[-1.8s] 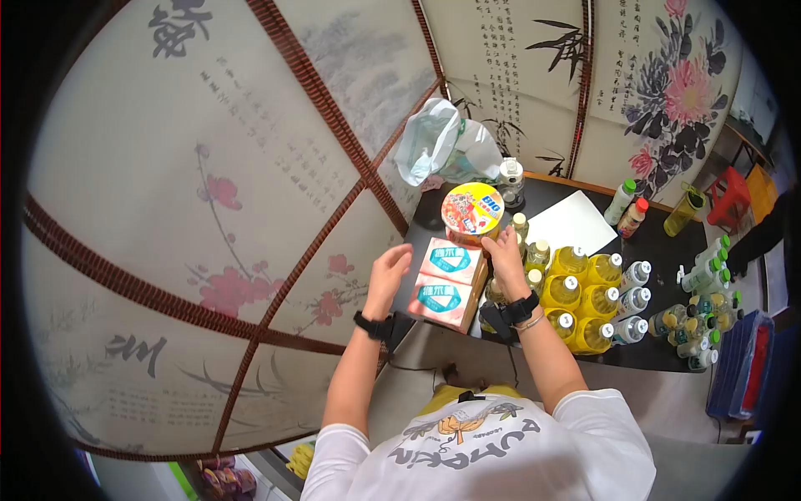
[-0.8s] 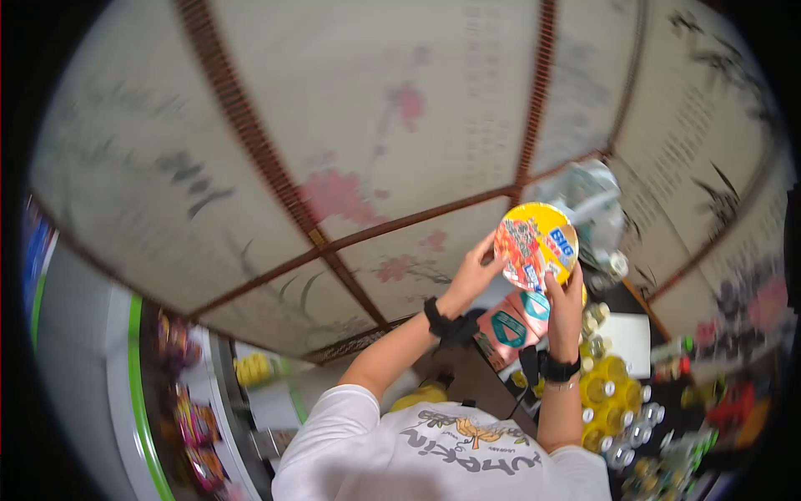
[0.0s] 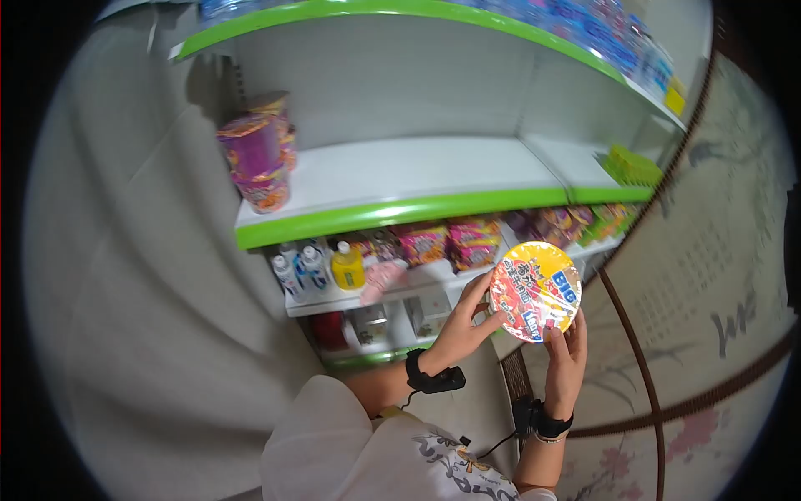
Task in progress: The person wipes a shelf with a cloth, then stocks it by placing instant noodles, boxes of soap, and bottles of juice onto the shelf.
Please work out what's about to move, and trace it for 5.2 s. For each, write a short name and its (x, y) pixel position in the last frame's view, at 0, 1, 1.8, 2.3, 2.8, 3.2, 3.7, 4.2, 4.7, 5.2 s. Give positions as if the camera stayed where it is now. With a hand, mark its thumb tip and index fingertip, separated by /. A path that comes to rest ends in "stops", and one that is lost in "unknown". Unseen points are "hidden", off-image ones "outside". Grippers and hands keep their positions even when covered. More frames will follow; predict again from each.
yellow instant noodle bowl: (536, 292) (316, 158) (321, 159) (328, 171) stops
yellow instant noodle bowl: hidden hidden hidden hidden outside outside outside outside outside (641, 398)
left hand: (504, 317)/(493, 270) (307, 183)/(289, 165) (311, 187)/(295, 166) (357, 204)/(361, 194) (557, 397)/(562, 395) outside outside outside outside (628, 390)/(632, 360)
right hand: (554, 330)/(571, 305) (342, 154)/(349, 149) (345, 166)/(354, 153) (389, 196)/(393, 186) (574, 427)/(575, 423) outside outside unknown

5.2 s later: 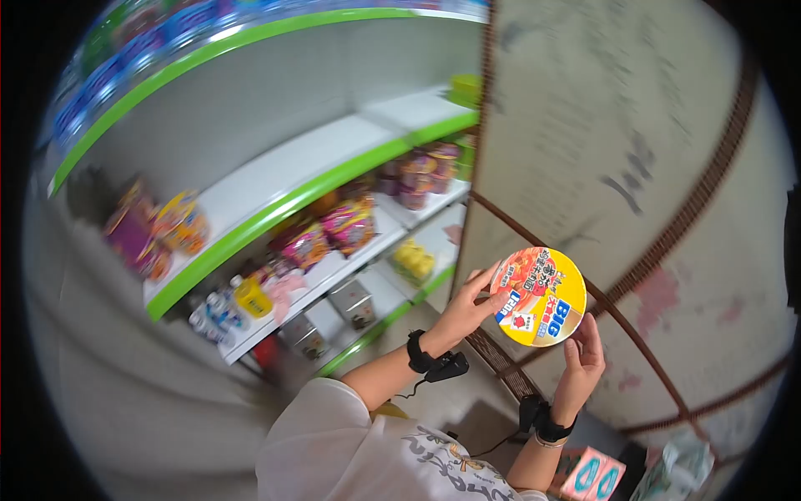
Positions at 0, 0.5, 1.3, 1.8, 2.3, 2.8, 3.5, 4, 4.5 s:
yellow instant noodle bowl: (537, 297) (251, 192) (165, 193) (165, 199) stops
pink and teal pack: (584, 473) (584, 473) (584, 473) (584, 473) (584, 473) (584, 473) (587, 471) (583, 431) (429, 252)
left hand: (508, 295)/(503, 263) (214, 215)/(200, 197) (152, 213)/(134, 206) (166, 224)/(150, 215) (254, 251)/(257, 245) (431, 339)/(439, 337) (588, 453)/(594, 438) (575, 423)/(586, 406) (401, 279)/(388, 244)
right hand: (568, 340)/(586, 317) (274, 203)/(287, 171) (175, 197)/(184, 167) (180, 215)/(188, 186) (261, 227)/(266, 206) (480, 381)/(493, 380) (564, 477)/(579, 489) (558, 450)/(576, 451) (436, 293)/(465, 266)

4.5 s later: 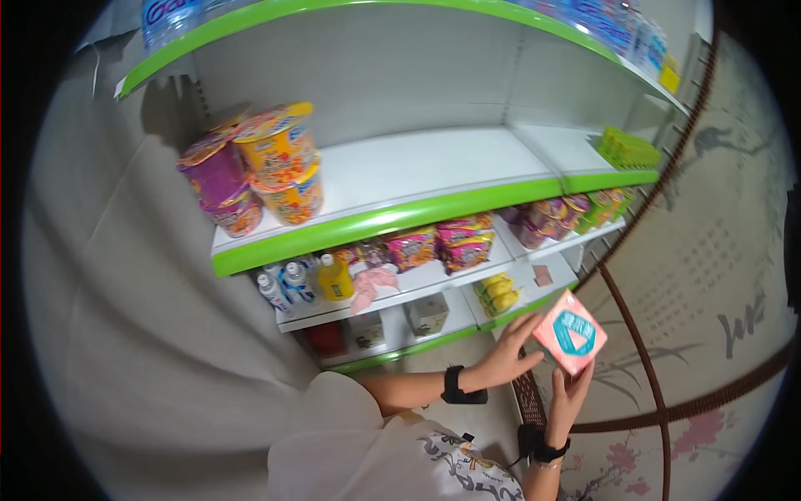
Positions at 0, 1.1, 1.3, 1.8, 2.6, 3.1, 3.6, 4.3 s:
pink and teal pack: (569, 333) (357, 181) (355, 183) (358, 193) stops
pink and teal pack: outside outside outside outside outside outside outside (450, 215)
left hand: (539, 355)/(540, 314) (356, 205)/(332, 181) (352, 210)/(331, 184) (390, 223)/(389, 204) (547, 460)/(552, 460) outside outside/(589, 495) (419, 248)/(405, 218)
right hand: (556, 374)/(589, 355) (382, 189)/(388, 172) (380, 191)/(386, 175) (432, 211)/(438, 196) outside outside outside (464, 263)/(486, 232)

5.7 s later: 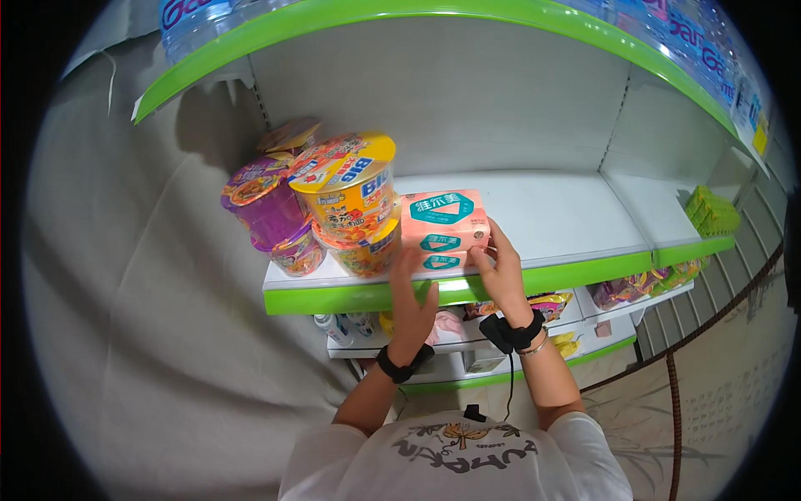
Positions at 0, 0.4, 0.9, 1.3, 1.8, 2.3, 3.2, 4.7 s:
pink and teal pack: (443, 262) (443, 262) (443, 262) (443, 262) (443, 262) (443, 262) (443, 262) (435, 210)
pink and teal pack: (444, 220) (450, 235) (450, 235) (450, 235) (450, 235) (450, 235) (450, 235) (435, 191)
pink and teal pack: outside outside outside outside outside outside (455, 204) (432, 156)
left hand: (433, 286)/(412, 252) (483, 335)/(489, 323) (576, 475)/(582, 473) outside outside outside (438, 254)/(405, 214) (445, 229)/(426, 207)
right hand: (474, 248)/(486, 217) (545, 320)/(563, 298) outside outside outside outside (496, 240)/(509, 204) (464, 200)/(475, 188)

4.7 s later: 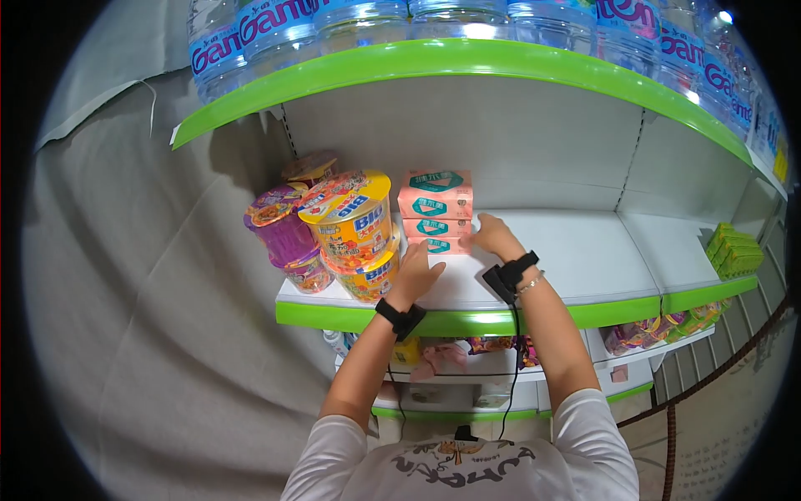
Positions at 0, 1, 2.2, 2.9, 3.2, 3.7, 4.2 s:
pink and teal pack: hidden hidden hidden outside (562, 398) (443, 265) (435, 277)
left hand: (442, 264)/(427, 242) (500, 440)/(513, 430) unknown
right hand: (464, 238)/(477, 227) (543, 474)/(549, 472) unknown

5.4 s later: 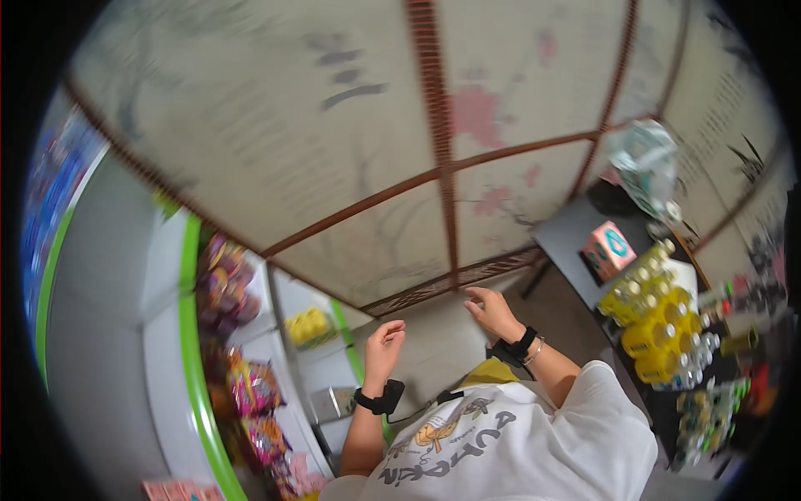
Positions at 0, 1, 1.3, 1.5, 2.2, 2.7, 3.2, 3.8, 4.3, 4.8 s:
pink and teal pack: (611, 247) (614, 236) (567, 223) (491, 228) (194, 468) outside outside outside outside hidden
left hand: (402, 333)/(401, 323) (602, 239)/(598, 232) (552, 240)/(545, 225) (483, 259)/(466, 243) outside outside outside outside (354, 393)/(348, 383) (520, 274)/(520, 268)
right hand: (467, 303)/(469, 290) (605, 256)/(615, 249) (571, 250)/(579, 235) (512, 253)/(515, 230) (219, 470)/(195, 448) outside/(173, 486) outside/(172, 490) (207, 487)/(181, 465) (364, 357)/(360, 346) (569, 272)/(590, 264)

